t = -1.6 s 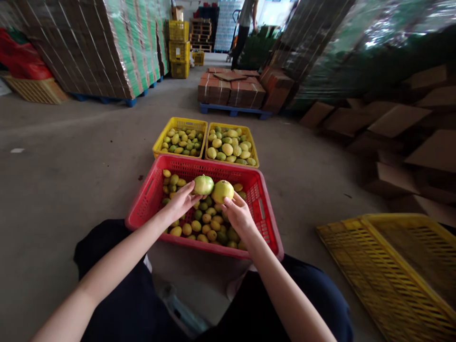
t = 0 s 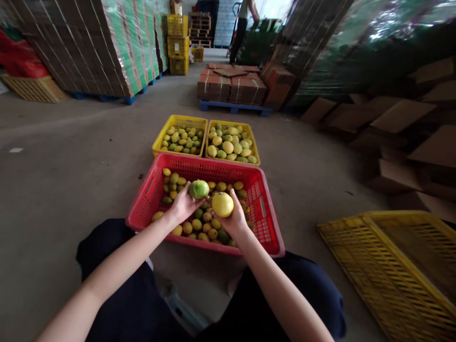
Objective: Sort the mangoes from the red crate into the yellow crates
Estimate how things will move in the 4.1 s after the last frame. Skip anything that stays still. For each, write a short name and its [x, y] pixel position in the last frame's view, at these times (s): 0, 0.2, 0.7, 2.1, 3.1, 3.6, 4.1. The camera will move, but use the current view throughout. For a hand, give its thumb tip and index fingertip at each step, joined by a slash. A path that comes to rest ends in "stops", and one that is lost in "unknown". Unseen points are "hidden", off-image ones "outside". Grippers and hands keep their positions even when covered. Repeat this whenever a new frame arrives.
round green mango: [199, 189] [196, 194] [194, 207] [193, 201] [196, 198] [187, 203] [177, 140]
round yellow mango: [222, 204] [223, 204] [225, 214] [220, 207] [222, 202] [238, 208] [253, 209]
left hand: [192, 182]/[201, 184] [191, 183]/[200, 185] [196, 187]/[200, 201] [191, 184]/[198, 191] [190, 189]/[197, 184] [186, 194]/[187, 194] [171, 138]/[172, 141]
right hand: [229, 188]/[221, 194] [229, 189]/[220, 193] [226, 194]/[219, 202] [226, 189]/[217, 194] [227, 190]/[219, 187] [244, 197]/[238, 192] [259, 201]/[255, 194]

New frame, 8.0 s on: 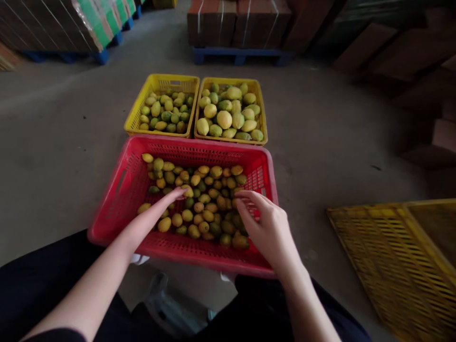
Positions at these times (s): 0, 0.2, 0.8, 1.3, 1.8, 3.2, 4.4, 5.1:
pear-shaped yellow mango: [187, 191] [209, 191] [244, 204] [238, 207] [236, 206] [215, 196] [187, 210] [183, 210]
wrinkled green mango: hidden hidden hidden hidden hidden [167, 204] [153, 216] [152, 214]
left hand: [194, 189]/[193, 191] [204, 185]/[203, 183] unknown
right hand: [236, 199]/[232, 195] [227, 187]/[223, 185] [249, 190]/[243, 192] [242, 192]/[232, 194] [239, 190]/[235, 193] [227, 182]/[201, 194] [193, 216]/[181, 206] [196, 218]/[175, 206]

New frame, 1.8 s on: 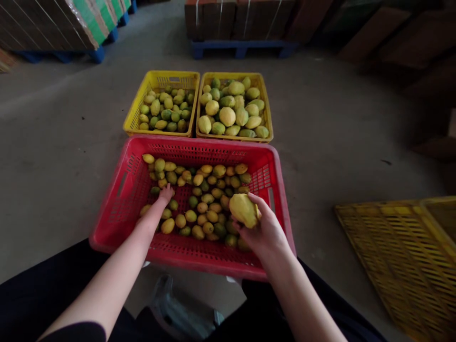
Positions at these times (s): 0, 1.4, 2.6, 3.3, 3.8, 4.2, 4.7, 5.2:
pear-shaped yellow mango: [244, 210] [223, 203] [192, 221] [189, 221] [189, 220] [187, 218] [196, 223] [194, 237]
wrinkled green mango: hidden [170, 214] [155, 228] [154, 225] [159, 220] [160, 210] [151, 212] [152, 213]
left hand: [176, 195]/[176, 190] [165, 222]/[181, 205] [172, 240]/[155, 214] [170, 235]/[155, 212] [174, 237]/[161, 203] [151, 199]/[165, 201] [145, 195]/[159, 203] [148, 196]/[158, 195]
right hand: [247, 192]/[242, 196] [235, 188]/[208, 201] [200, 226]/[187, 219] [202, 227]/[180, 219] [199, 227]/[178, 218] [185, 219]/[191, 203] [195, 205]/[194, 203] unknown

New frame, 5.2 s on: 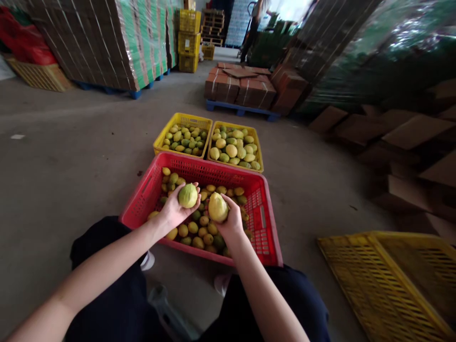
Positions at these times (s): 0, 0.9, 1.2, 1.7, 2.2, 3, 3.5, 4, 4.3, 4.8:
pear-shaped yellow mango: [219, 208] [218, 221] [216, 206] [219, 205] [219, 202] [213, 206] [215, 205] [215, 212] [218, 216] [217, 210]
wrinkled green mango: [187, 196] [188, 214] [188, 200] [190, 197] [191, 200] [191, 199] [193, 195] [189, 202] [192, 209] [188, 199]
left hand: [186, 185]/[195, 184] [199, 193]/[197, 212] [187, 186]/[192, 189] [186, 189]/[194, 190] [192, 188]/[197, 189] [190, 183]/[198, 186] [189, 185]/[199, 184] [190, 184]/[196, 196] [195, 192]/[204, 207] [185, 179]/[191, 185]

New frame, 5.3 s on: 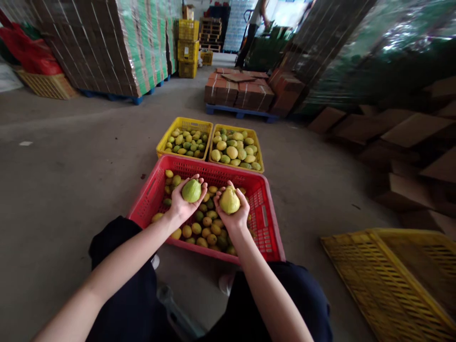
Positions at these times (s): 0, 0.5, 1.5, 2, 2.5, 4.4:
pear-shaped yellow mango: [229, 200] [227, 200] [227, 199] [246, 199] [246, 198] hidden
wrinkled green mango: [191, 190] [202, 193] [202, 191] [193, 224] [199, 134] hidden
left hand: [190, 180]/[195, 175] [199, 183]/[202, 180] [199, 181]/[206, 173] [199, 209]/[203, 216] [187, 131]/[188, 137] [182, 207]/[181, 208]
right hand: [235, 189]/[230, 183] [234, 190]/[229, 185] [233, 187]/[230, 181] [256, 192]/[253, 183] [251, 191]/[249, 182] [260, 153]/[260, 152]

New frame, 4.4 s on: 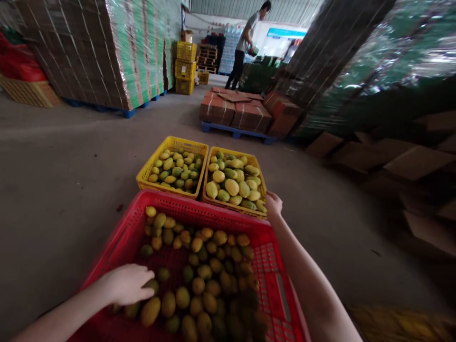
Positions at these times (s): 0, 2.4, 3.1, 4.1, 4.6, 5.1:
smooth greenish-yellow mango: hidden [218, 281] [266, 316] [244, 334] outside [224, 332]
oval pale yellow mango: hidden hidden hidden [182, 239] [176, 280] [165, 276]
left hand: [152, 289]/[153, 281] [221, 312]/[221, 254] [177, 249]/[173, 249] [182, 231]/[183, 232] [173, 301]/[191, 251] [173, 281]/[180, 260]
right hand: [264, 191]/[263, 188] [240, 272]/[231, 266] [271, 295]/[262, 293] [247, 307]/[233, 297] [260, 325]/[246, 318] [236, 330]/[233, 292]

